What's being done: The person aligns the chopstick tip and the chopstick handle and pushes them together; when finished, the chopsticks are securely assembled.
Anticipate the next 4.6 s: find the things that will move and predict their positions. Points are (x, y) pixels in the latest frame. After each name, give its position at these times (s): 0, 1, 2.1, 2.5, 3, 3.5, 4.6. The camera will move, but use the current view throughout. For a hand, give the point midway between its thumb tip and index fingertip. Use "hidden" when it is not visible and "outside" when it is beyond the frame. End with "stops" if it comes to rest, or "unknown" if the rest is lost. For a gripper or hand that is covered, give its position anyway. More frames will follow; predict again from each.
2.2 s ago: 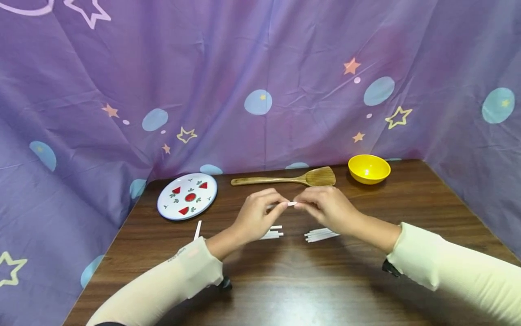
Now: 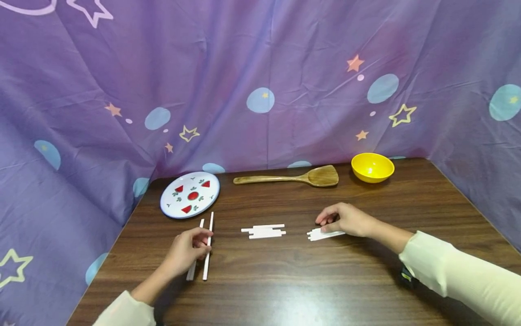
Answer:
white chopstick handle: (207, 263) (196, 263) (195, 267) hidden hidden hidden hidden
white chopstick handle: (269, 226) (269, 226) (269, 226) (269, 226) (269, 226) (272, 227) (271, 209)
white chopstick tip: (325, 229) (325, 229) (325, 229) (325, 229) (325, 229) (325, 229) (318, 206)
left hand: (220, 239) (216, 241) (245, 230) (271, 223) (283, 223) (282, 226) (286, 207)
right hand: (324, 225) (324, 229) (324, 230) (324, 230) (324, 229) (324, 230) (316, 207)

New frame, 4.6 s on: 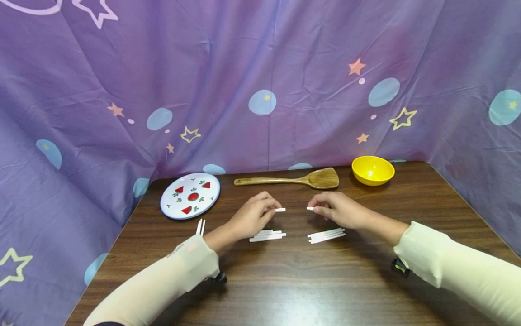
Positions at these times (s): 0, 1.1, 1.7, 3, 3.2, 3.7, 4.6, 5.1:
white chopstick handle: (273, 210) (277, 202) (278, 200) (278, 201) (278, 201) (278, 203) (289, 224) (273, 232)
white chopstick tip: (319, 208) (307, 200) (307, 199) (305, 200) (305, 199) (306, 202) (295, 185) (277, 194)
left hand: (286, 209) (295, 202) (297, 201) (298, 201) (298, 201) (296, 202) (299, 206) (285, 212)
right hand: (317, 209) (304, 200) (305, 200) (302, 201) (302, 200) (304, 202) (300, 175) (302, 189)

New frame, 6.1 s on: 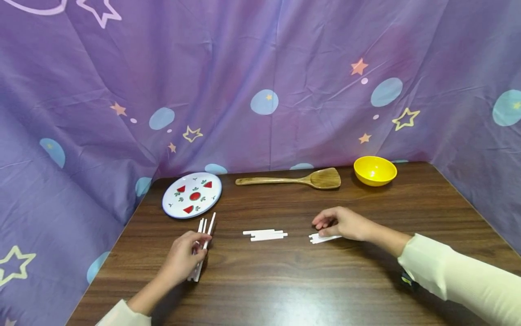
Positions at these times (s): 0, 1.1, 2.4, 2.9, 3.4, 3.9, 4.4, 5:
white chopstick handle: (259, 232) (259, 232) (259, 232) (259, 232) (259, 232) (262, 231) (262, 230) (268, 216)
white chopstick tip: (324, 233) (324, 233) (324, 233) (324, 233) (324, 233) (325, 233) (324, 233) (317, 218)
left hand: (218, 242) (216, 247) (250, 230) (271, 227) (277, 230) (277, 230) (277, 229) (284, 215)
right hand: (321, 228) (322, 230) (322, 231) (322, 232) (322, 233) (323, 235) (323, 232) (316, 217)

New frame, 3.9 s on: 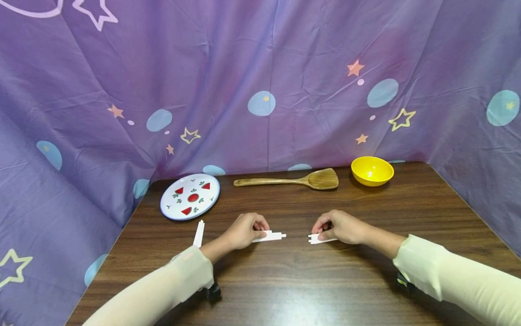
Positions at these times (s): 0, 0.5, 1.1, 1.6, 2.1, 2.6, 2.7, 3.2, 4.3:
white chopstick handle: (260, 232) (260, 231) (266, 217) (273, 208) stops
white chopstick tip: (322, 234) (322, 233) (314, 218) (307, 206) (307, 206) (307, 207) (307, 207) (306, 207) (308, 199)
left hand: (275, 231) (275, 230) (282, 216) (291, 208) (294, 209) (296, 209) (295, 209) (296, 209) (290, 207)
right hand: (321, 235) (321, 233) (314, 218) (305, 207) (303, 207) (303, 208) (303, 208) (302, 208) (306, 200)

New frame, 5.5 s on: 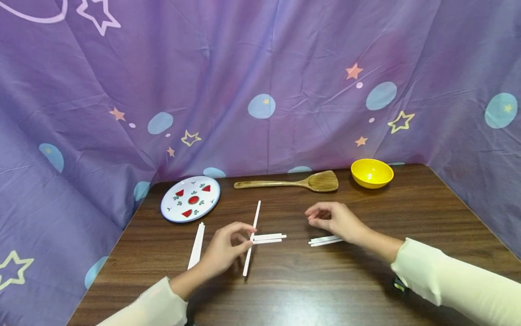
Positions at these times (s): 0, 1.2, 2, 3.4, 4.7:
white chopstick handle: (248, 256) (200, 268) (198, 276) hidden hidden
white chopstick tip: (256, 218) (207, 238) hidden (205, 233) (205, 233)
white chopstick handle: (268, 235) (268, 235) (268, 235) (269, 236) (274, 207)
white chopstick tip: (326, 238) (326, 238) (326, 238) (324, 239) (309, 206)
left hand: (262, 235) (219, 247) (236, 242) (280, 235) (288, 205)
right hand: (314, 216) (322, 232) (322, 234) (323, 237) (307, 204)

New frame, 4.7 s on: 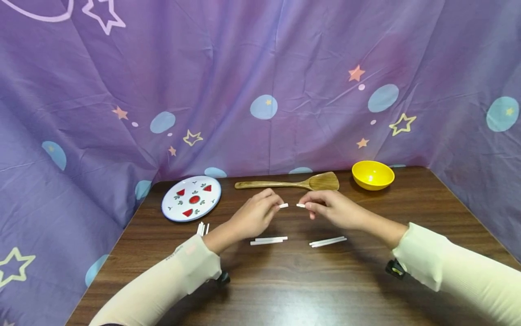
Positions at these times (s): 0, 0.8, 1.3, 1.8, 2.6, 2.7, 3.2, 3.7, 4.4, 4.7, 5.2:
white chopstick handle: (275, 207) (279, 203) (279, 204) (280, 205) (278, 208) (278, 209) (279, 216) (290, 234) (256, 249) (236, 259) (212, 267)
white chopstick tip: (310, 206) (309, 203) (308, 204) (307, 204) (304, 207) (304, 208) (305, 199) (294, 196) (261, 212) (243, 223) (219, 232)
left hand: (289, 205) (297, 204) (297, 204) (297, 206) (294, 207) (293, 206) (291, 215) (299, 217) (269, 229) (250, 238) (228, 246)
right hand: (308, 205) (306, 204) (305, 205) (305, 205) (300, 207) (300, 208) (306, 199) (300, 186) (308, 208) (315, 223) (322, 232)

